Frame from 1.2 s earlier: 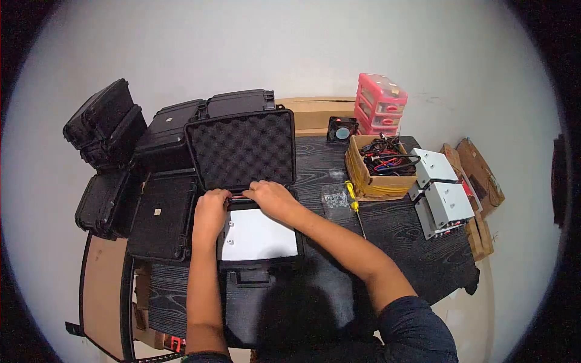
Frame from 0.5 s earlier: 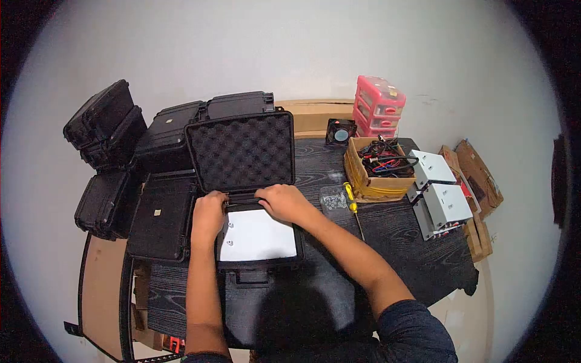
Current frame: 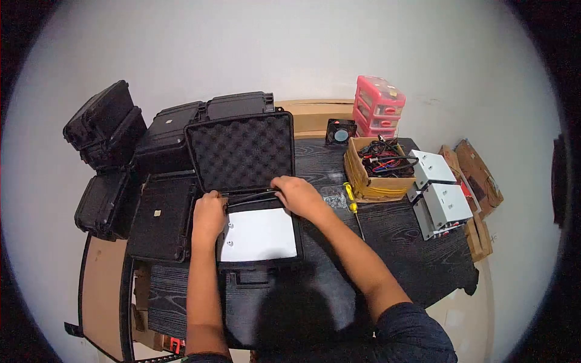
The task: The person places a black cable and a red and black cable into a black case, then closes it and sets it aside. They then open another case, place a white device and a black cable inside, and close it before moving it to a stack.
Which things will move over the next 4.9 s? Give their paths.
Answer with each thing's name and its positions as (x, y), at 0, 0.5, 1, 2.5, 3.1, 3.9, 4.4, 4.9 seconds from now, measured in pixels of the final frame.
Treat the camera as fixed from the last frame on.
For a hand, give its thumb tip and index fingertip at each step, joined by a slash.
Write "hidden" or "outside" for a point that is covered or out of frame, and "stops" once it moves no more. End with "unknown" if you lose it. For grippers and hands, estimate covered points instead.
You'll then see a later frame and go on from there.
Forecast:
black cable with metal connectors: (395, 163) (395, 163) (388, 161) (298, 203) (260, 204) (243, 201) (249, 196) (252, 196)
left hand: (220, 205)/(224, 200) (227, 209)/(231, 199) (242, 219)/(236, 204) (269, 206)/(279, 204) (245, 207)/(247, 198) (229, 209)/(228, 200) (220, 204)/(223, 197) (219, 208)/(226, 198)
right hand: (276, 193)/(274, 186) (284, 202)/(279, 198) (395, 162)/(388, 147) (323, 207)/(316, 192) (271, 212)/(265, 199) (257, 206)/(256, 197) (274, 199)/(271, 190) (277, 201)/(271, 193)

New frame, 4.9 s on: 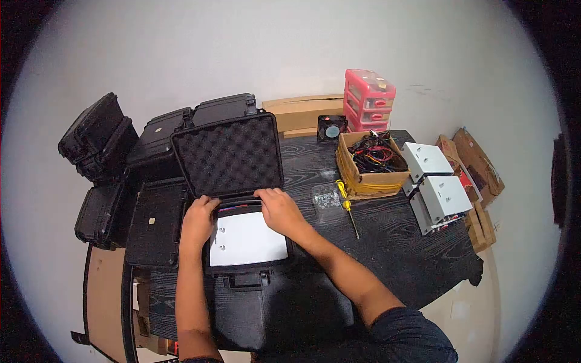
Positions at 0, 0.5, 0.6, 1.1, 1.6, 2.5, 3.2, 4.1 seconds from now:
black hard plastic case: (240, 208) (240, 208) (240, 208) (237, 207) (236, 231) (239, 234) (243, 236) (246, 237)
left hand: (209, 213)/(215, 203) (217, 205)/(219, 206) (214, 201)/(220, 203) (169, 196)/(182, 186) (159, 226)/(190, 216) (215, 264)/(210, 250) (226, 277)/(211, 262) (245, 286)/(212, 267)
right hand: (265, 204)/(259, 195) (267, 202)/(260, 199) (275, 185)/(272, 173) (266, 157)/(275, 132) (294, 258)/(258, 236) (275, 279)/(258, 242) (285, 280)/(265, 247) (279, 278)/(268, 245)

